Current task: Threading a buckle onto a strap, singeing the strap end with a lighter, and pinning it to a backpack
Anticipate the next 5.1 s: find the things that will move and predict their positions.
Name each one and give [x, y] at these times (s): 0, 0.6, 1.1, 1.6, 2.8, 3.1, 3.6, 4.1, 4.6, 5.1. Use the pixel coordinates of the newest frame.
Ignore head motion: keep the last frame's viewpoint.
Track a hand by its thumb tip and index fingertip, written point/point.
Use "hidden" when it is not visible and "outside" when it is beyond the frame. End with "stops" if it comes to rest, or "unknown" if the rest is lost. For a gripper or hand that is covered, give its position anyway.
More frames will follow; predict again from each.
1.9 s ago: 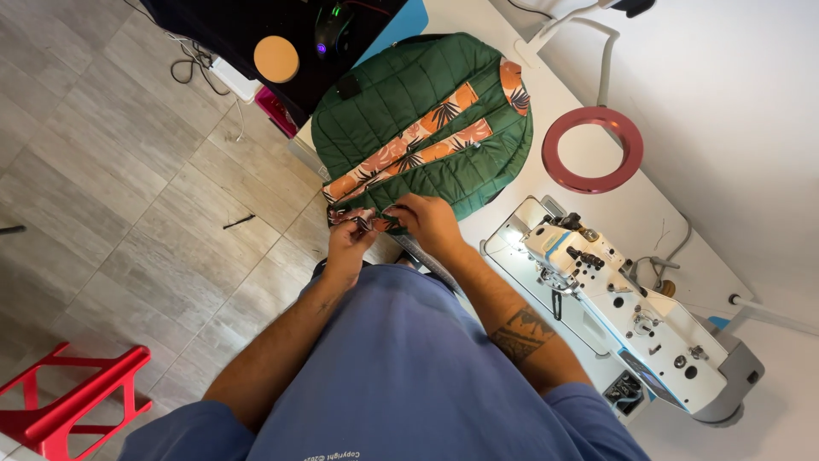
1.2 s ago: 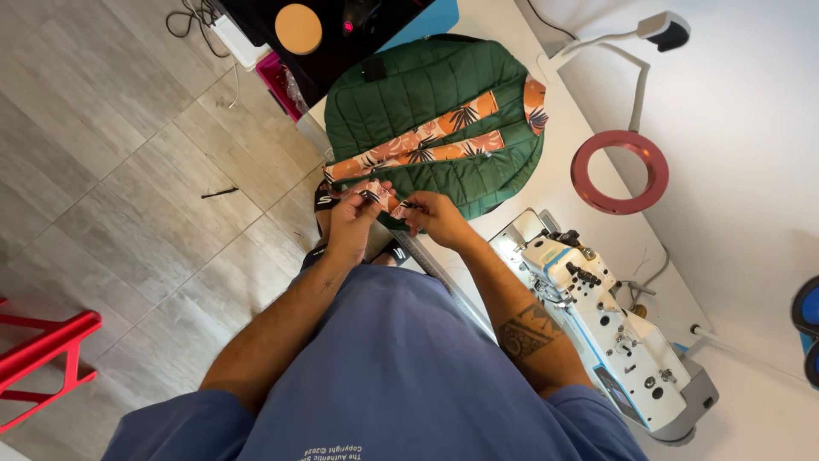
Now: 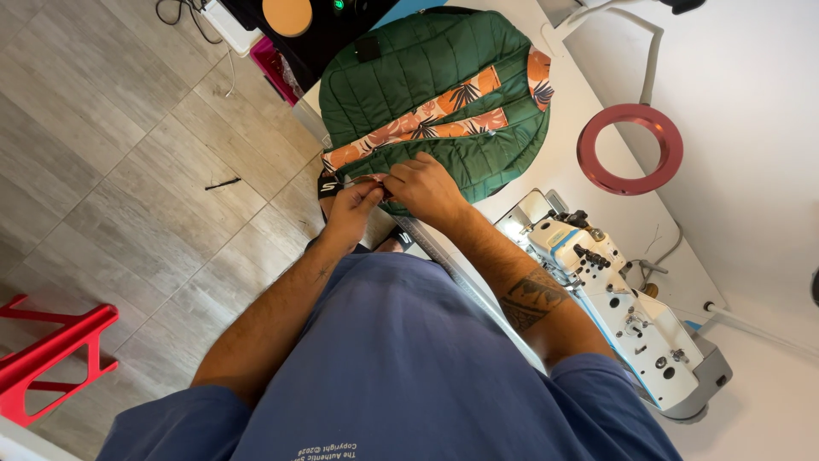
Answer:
green quilted backpack with floral straps: [435, 106] [436, 103] [437, 102] [439, 103] [442, 106] [440, 106] [453, 118] [472, 158] [448, 153] [446, 101]
left hand: [389, 184]/[393, 193] [393, 184]/[394, 202] [395, 188]/[402, 202] [403, 183]/[406, 206] [403, 200]/[394, 192] [411, 209]/[399, 193] [442, 192]/[422, 142] [479, 184]/[474, 166] [456, 153]/[467, 158] [475, 90]/[450, 83]
right hand: [379, 193]/[391, 184] [387, 202]/[393, 182] [394, 201]/[400, 191] [407, 190]/[409, 199] [404, 212]/[408, 212] [404, 215]/[403, 214] [454, 240]/[448, 239] [483, 262]/[477, 263] [471, 253]/[467, 251] [495, 208]/[492, 202]

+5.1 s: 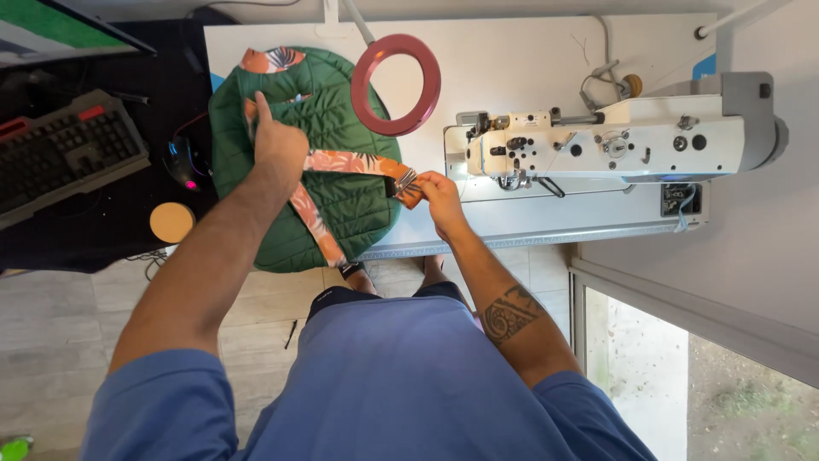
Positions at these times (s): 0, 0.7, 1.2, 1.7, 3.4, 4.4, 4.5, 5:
gray cloth rag: hidden hidden hidden outside outside [400, 246] [414, 175] [475, 121]
left hand: [303, 141]/[288, 154] [409, 255]/[393, 258] [331, 356]/[331, 365] [302, 437]/[303, 436] outside [396, 241]/[405, 229] [410, 164]/[418, 154] [465, 107]/[477, 110]
right hand: [419, 183]/[412, 182] [426, 239]/[419, 242] [340, 303]/[339, 309] outside outside [418, 401]/[433, 388] [421, 405]/[433, 396] [496, 343]/[508, 330]

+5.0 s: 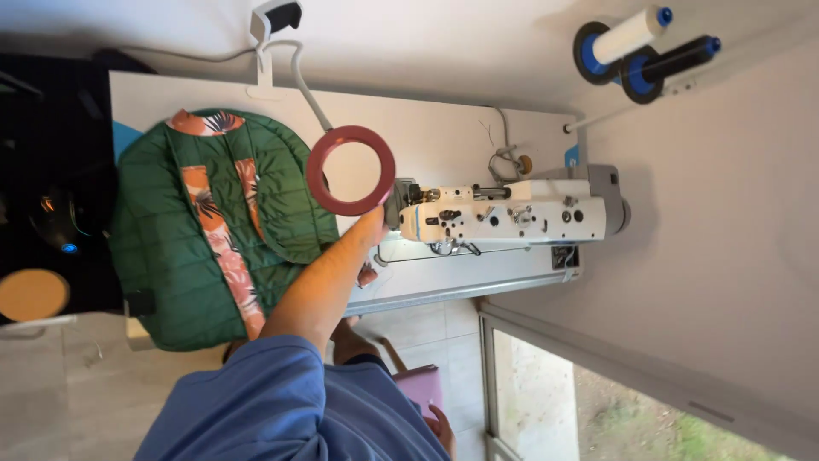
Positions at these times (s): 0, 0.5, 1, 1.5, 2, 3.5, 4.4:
gray cloth rag: [398, 202] [393, 195] [387, 189] [397, 193] [414, 192] [390, 194] [353, 189]
left hand: [388, 189]/[399, 192] [397, 206]/[403, 205] [405, 197]/[406, 183] [403, 204]/[400, 187] [421, 199]/[416, 200] [399, 213]/[399, 201] [396, 198]/[397, 185]
right hand: [420, 421]/[430, 404] [496, 351]/[495, 343] [477, 376]/[478, 366] [471, 373]/[472, 361] [476, 367]/[474, 356] [483, 374]/[483, 367] [477, 378]/[475, 369]

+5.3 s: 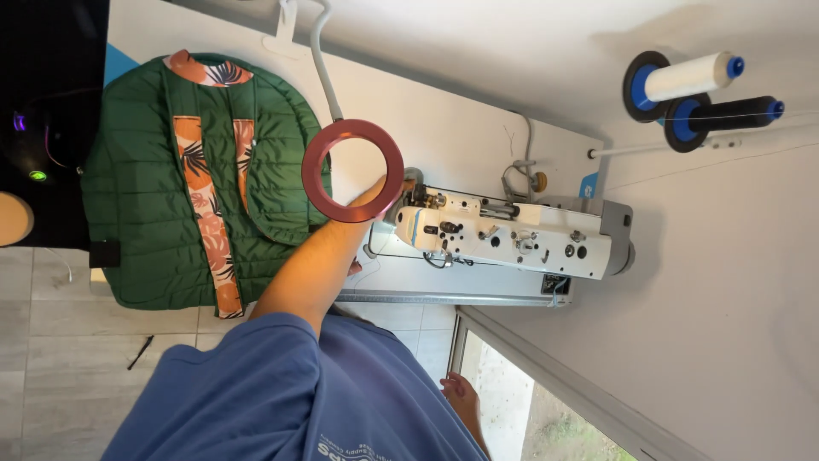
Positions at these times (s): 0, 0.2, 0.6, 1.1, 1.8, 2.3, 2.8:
gray cloth rag: [408, 183] [409, 178] [433, 177] [411, 196] [314, 349] outside hidden
left hand: [381, 173]/[389, 164] [393, 172]/[400, 164] [431, 159]/[432, 175] [383, 202]/[373, 209] [336, 371]/[285, 303] outside outside
right hand: [448, 384]/[448, 374] [448, 389]/[447, 381] [434, 396]/[435, 387] [436, 389]/[436, 381] [321, 357]/[324, 347] [257, 337]/[252, 329] [332, 314]/[328, 307]

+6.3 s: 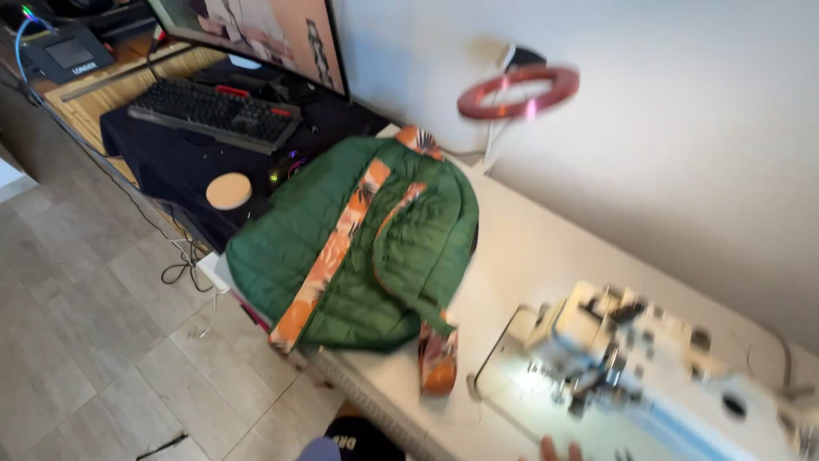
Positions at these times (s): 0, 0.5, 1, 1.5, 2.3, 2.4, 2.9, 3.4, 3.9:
green quilted backpack with floral straps: [356, 243] [356, 243] [335, 224] [326, 257] [370, 292] [374, 289] [371, 285] [340, 433] outside
left hand: [441, 443]/[437, 436] outside [415, 309]/[429, 303] [317, 259]/[370, 267] [401, 292]/[402, 296] [400, 329]/[410, 312] [366, 236]/[348, 178] [246, 416]/[253, 336] outside/[473, 406]
right hand: [518, 460]/[511, 418] outside/[499, 438] outside/[501, 442] [384, 372]/[413, 310] [447, 409]/[432, 404] [455, 408]/[444, 409] [461, 389]/[446, 405] [497, 413]/[486, 420] outside

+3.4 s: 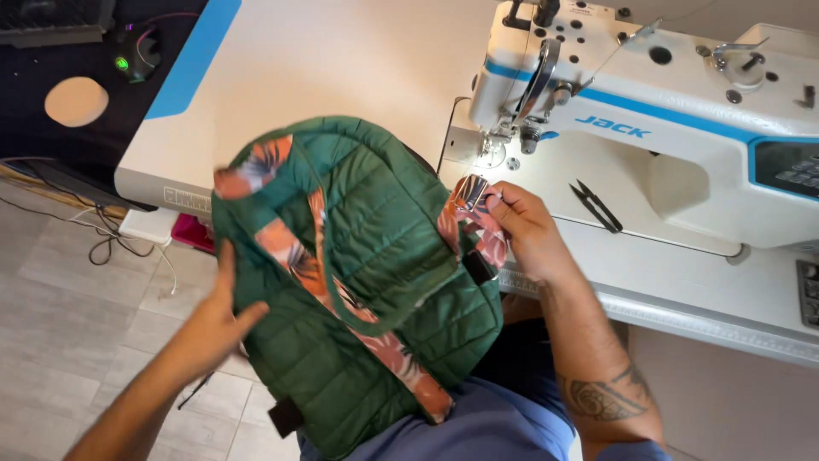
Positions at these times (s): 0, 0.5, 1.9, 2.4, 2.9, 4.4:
green quilted backpack with floral straps: [358, 282] [335, 293] [342, 306] [333, 304] [318, 316] [339, 297]
left hand: [264, 301]/[229, 235] [436, 264]/[463, 176] [402, 242]/[452, 223] [393, 258]/[408, 254] [413, 309]/[444, 308] [373, 334]/[434, 270]
right hand: [489, 198]/[481, 209] [479, 248]/[479, 257] [466, 269]/[463, 266] [439, 296]/[447, 261] [439, 317]/[448, 312] [435, 294]/[433, 281]

